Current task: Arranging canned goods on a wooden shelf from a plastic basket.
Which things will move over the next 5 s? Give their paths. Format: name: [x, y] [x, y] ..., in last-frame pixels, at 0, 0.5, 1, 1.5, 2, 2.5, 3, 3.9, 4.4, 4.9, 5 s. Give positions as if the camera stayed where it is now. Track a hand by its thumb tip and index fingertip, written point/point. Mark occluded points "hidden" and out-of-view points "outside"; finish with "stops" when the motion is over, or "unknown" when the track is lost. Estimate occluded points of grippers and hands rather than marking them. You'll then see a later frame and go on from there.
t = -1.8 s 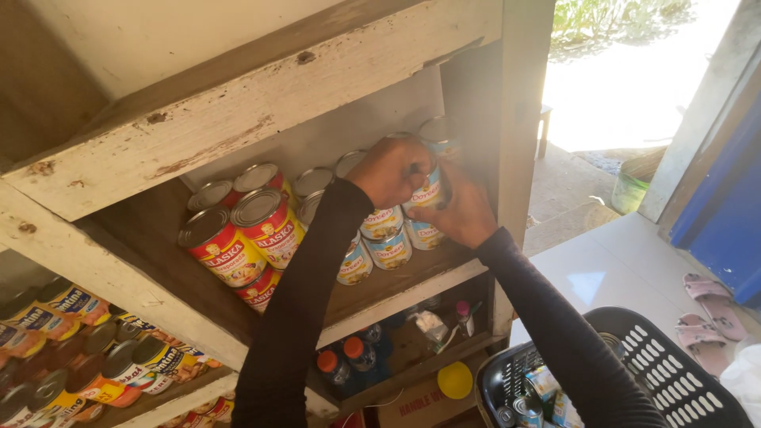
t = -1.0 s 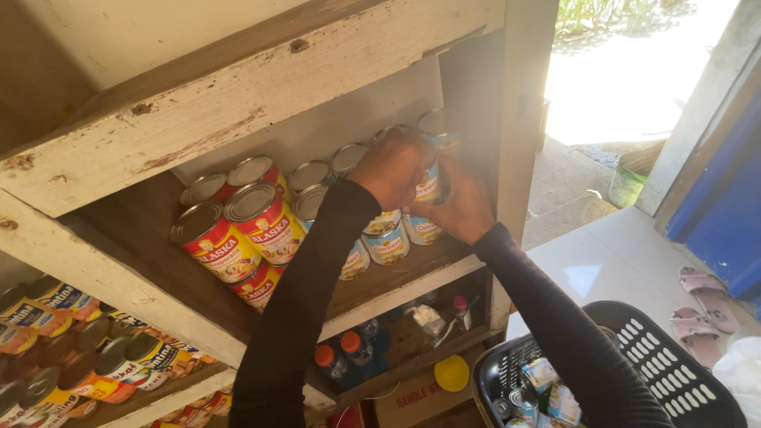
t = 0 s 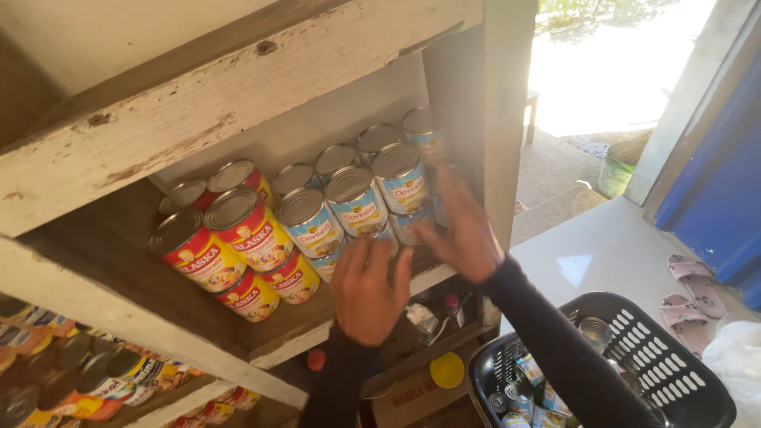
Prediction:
blue Doreen milk can: hidden hidden [513, 412] [511, 416] [502, 400] [488, 376] [465, 336] [404, 343] [401, 328] [405, 343] [407, 338]
left hand: [407, 252]/[392, 245] [409, 286]/[387, 283] [400, 286]/[376, 274] [396, 289]/[372, 280] [389, 296]/[366, 283] [391, 286]/[367, 275] [476, 351]/[451, 287] [405, 338]/[396, 309] [381, 343]/[379, 326] [422, 331]/[406, 293] [403, 310]/[403, 297]
right hand: [416, 230]/[445, 165] [485, 388]/[498, 362] outside [500, 416]/[510, 412] [530, 406]/[551, 384] [549, 371]/[540, 351] [496, 299]/[453, 295] [421, 318]/[408, 275] [405, 341]/[411, 275] [388, 356]/[417, 297] [388, 361]/[414, 295]

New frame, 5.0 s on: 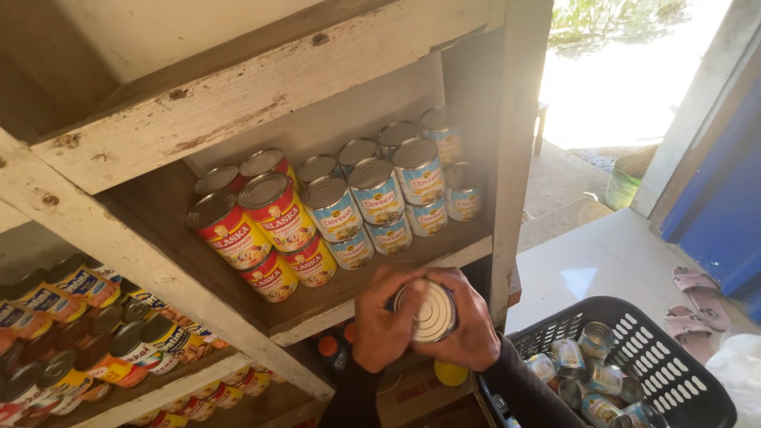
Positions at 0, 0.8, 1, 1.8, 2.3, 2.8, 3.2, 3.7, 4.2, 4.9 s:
blue Doreen milk can: [426, 310] [449, 227] [459, 219] [453, 130] [465, 153] [464, 162] [462, 162] [460, 162] [462, 160] [465, 156]
left hand: [422, 288]/[420, 278] [451, 252]/[443, 222] [450, 241]/[449, 223] [456, 145]/[444, 86] [475, 156]/[468, 110] [475, 161]/[471, 134] [467, 164]/[465, 136] [467, 158]/[449, 144] [466, 154]/[451, 145] [435, 181]/[423, 157]
right hand: [407, 333]/[433, 272] [466, 263]/[464, 248] [475, 250]/[476, 240] [448, 252]/[459, 224] [442, 259]/[454, 223] [437, 253]/[463, 203] [433, 246]/[467, 194] stops

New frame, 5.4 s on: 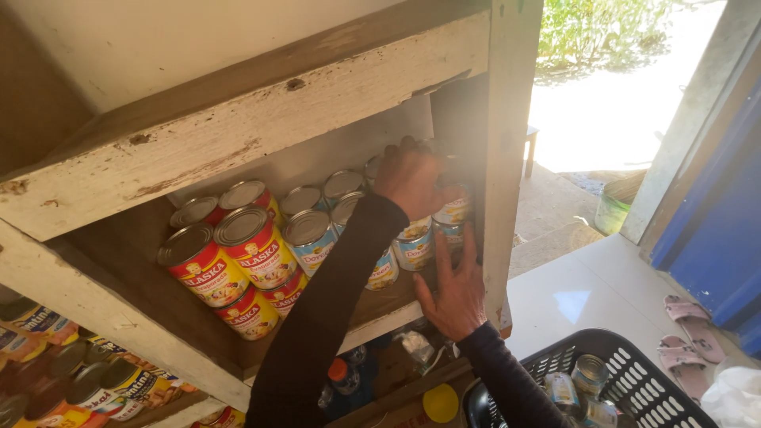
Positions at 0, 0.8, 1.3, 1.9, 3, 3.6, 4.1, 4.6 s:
blue Doreen milk can: [413, 222] [413, 222] [413, 222] [403, 208] stops
blue Doreen milk can: [346, 212] [346, 212] [367, 223] [367, 228] [363, 225] [363, 225] [351, 225] [355, 226]
left hand: [459, 193]/[455, 167] [443, 182]/[425, 162] [395, 222]/[378, 199] [383, 228]/[369, 216] [360, 231]/[343, 219] [366, 225]/[344, 216] [327, 286]/[284, 265] [330, 281]/[301, 258]
right hand: [419, 275]/[443, 229] [418, 277]/[442, 234] [378, 260]/[408, 207] [409, 216]/[410, 198] [378, 287]/[388, 246] [381, 289]/[390, 243] [354, 245]/[349, 212] [352, 241]/[339, 215]

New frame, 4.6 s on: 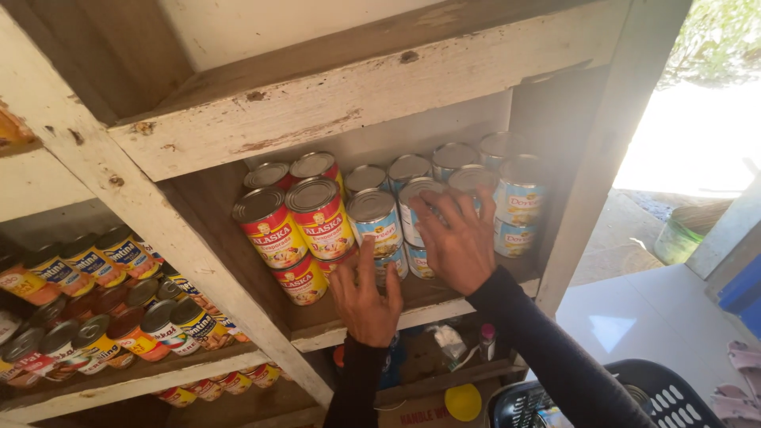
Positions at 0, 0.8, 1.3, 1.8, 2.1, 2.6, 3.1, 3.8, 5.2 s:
left hand: [391, 263]/[368, 235] [442, 224]/[438, 198] [449, 290]/[438, 283] [450, 292]/[438, 300] [450, 292]/[439, 298] [462, 259]/[455, 250] [479, 230]/[473, 217] [477, 301]/[459, 282] [491, 300]/[469, 280]
right hand: [421, 226]/[413, 199] [476, 211]/[471, 182] [466, 235]/[477, 186] [461, 236]/[476, 186] [461, 238]/[478, 183] [474, 279]/[503, 238] [495, 296]/[516, 272] outside unknown

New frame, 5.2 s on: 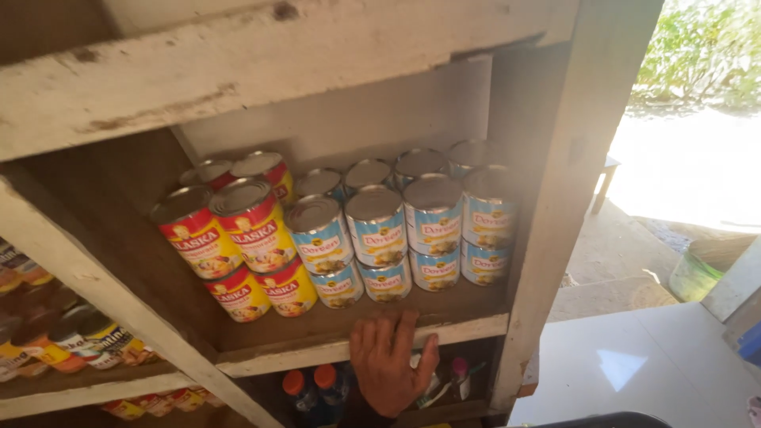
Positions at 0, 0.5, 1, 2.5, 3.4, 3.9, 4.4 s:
blue Doreen milk can: hidden outside [387, 380] [328, 324] [329, 341] [336, 312] [344, 287]
left hand: [431, 335]/[410, 309] [426, 356]/[414, 321] [375, 387]/[376, 329] [343, 347]/[288, 295] [306, 350]/[312, 324] [342, 343]/[333, 287] [268, 236]/[327, 224]

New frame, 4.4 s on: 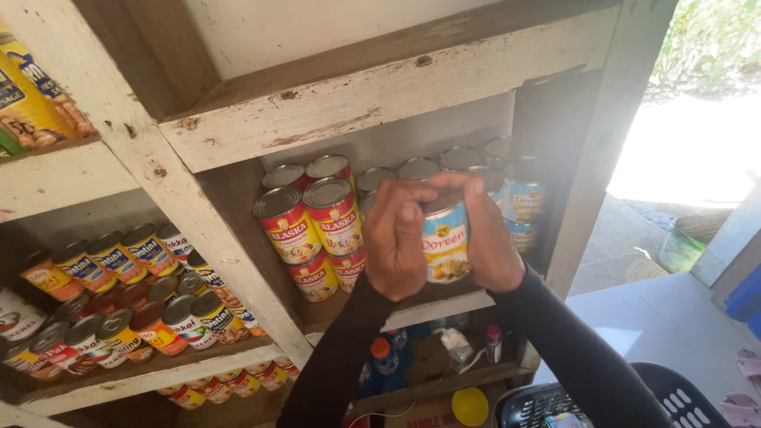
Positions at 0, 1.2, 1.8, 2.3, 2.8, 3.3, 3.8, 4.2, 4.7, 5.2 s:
blue Doreen milk can: [441, 240] [444, 212] [437, 236] [423, 252] [423, 264] [425, 245] [422, 240] [410, 218] [397, 161] [379, 156]
left hand: [408, 203]/[430, 196] [458, 256]/[430, 194] [461, 287]/[421, 193] [374, 215]/[411, 199] [443, 266]/[439, 221] [402, 223]/[417, 199] [397, 203]/[411, 199] [364, 168]/[397, 180] [387, 154]/[384, 138] [369, 143]/[361, 134]
right hand: [474, 180]/[438, 178] [475, 180]/[430, 188] [468, 210]/[451, 186] [411, 297]/[436, 179] [412, 300]/[431, 188] [420, 270]/[421, 194] [438, 209]/[426, 178] [422, 197]/[406, 159] [392, 169]/[408, 120] [379, 151]/[377, 126]

